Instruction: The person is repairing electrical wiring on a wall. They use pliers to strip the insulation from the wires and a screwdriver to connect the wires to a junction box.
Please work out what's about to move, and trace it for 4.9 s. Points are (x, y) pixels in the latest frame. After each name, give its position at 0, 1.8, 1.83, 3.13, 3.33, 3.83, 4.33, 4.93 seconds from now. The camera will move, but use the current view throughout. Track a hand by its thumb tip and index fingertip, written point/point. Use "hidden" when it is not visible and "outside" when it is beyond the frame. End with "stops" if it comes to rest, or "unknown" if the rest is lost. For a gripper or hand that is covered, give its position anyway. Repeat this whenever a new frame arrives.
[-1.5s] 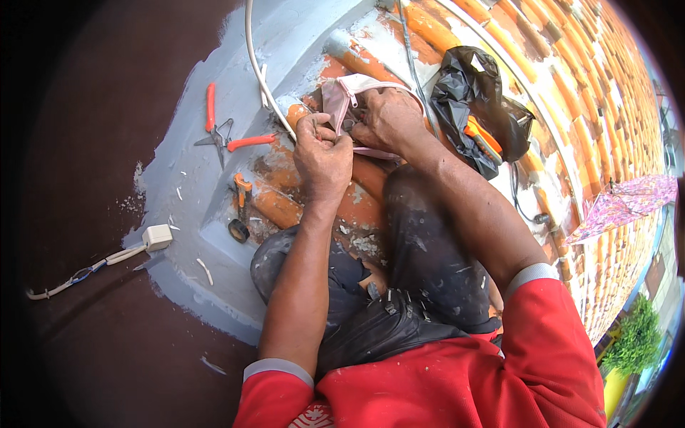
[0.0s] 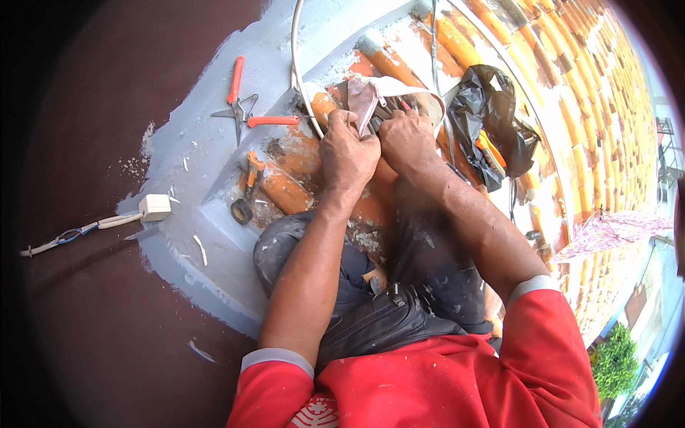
red-handled tester screwdriver: (406, 108) (442, 99) (425, 88) (61, 197) (57, 199) (60, 207) (65, 195) (65, 189)
pink zippered tool pouch: (391, 107) (402, 117) stops
left hand: (368, 130)/(353, 117) (345, 79)/(358, 64) (326, 77)/(337, 63) (275, 138)/(291, 144) (271, 140)/(290, 144) (273, 138)/(291, 144) (271, 137)/(287, 144) (268, 139)/(285, 144)
right hand: (389, 137)/(393, 134) (490, 107)/(466, 95) (477, 98)/(453, 86) unknown

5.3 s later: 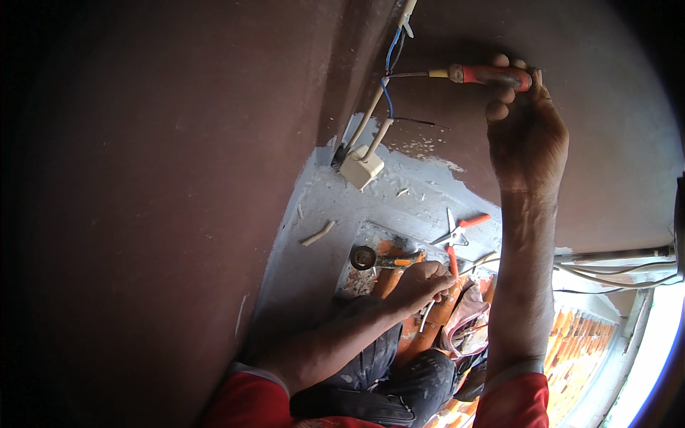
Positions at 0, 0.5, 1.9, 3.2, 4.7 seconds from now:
right hand: (543, 78)/(516, 61) (540, 82)/(514, 63) (560, 91)/(525, 59) (537, 82)/(507, 52) (538, 75)/(510, 53)

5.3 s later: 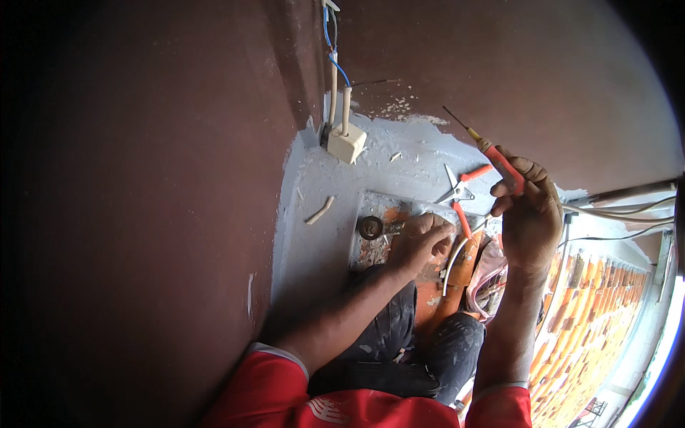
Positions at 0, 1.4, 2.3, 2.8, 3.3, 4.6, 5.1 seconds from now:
red-handled tester screwdriver: (492, 155) (507, 297) stops
roll of black electrical tape: (370, 228) (423, 246) (456, 277) (465, 271) (468, 273) (454, 253) (452, 261)
left hand: (449, 224)/(452, 233) (416, 225)/(433, 236) (464, 278)/(471, 274) (484, 297)/(499, 266) (477, 294)/(489, 264) (450, 235)/(461, 235) (457, 235)/(467, 259)
right hand: (531, 187)/(511, 159) (435, 287)/(450, 260) (462, 310)/(459, 299) (461, 304)/(471, 281) (456, 313)/(466, 294) (471, 296)/(473, 272) (472, 298)/(470, 275)

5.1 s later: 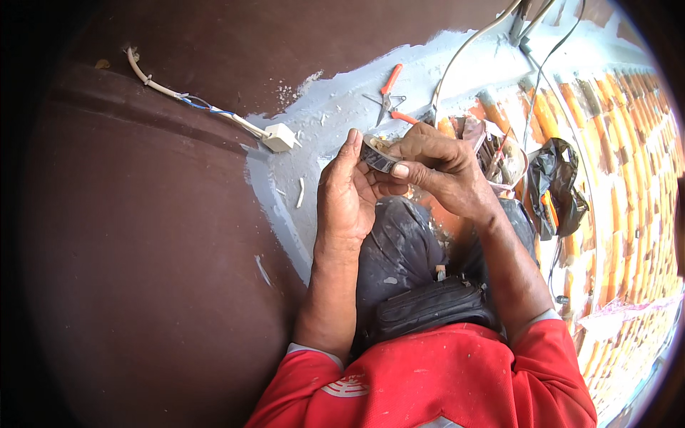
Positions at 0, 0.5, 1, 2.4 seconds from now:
left hand: (345, 134)/(383, 144) (345, 137)/(385, 136) (364, 142)/(378, 141) (359, 133)/(389, 145)
right hand: (398, 170)/(386, 153) (401, 170)/(393, 152) (402, 173)/(395, 154) (407, 176)/(395, 166)

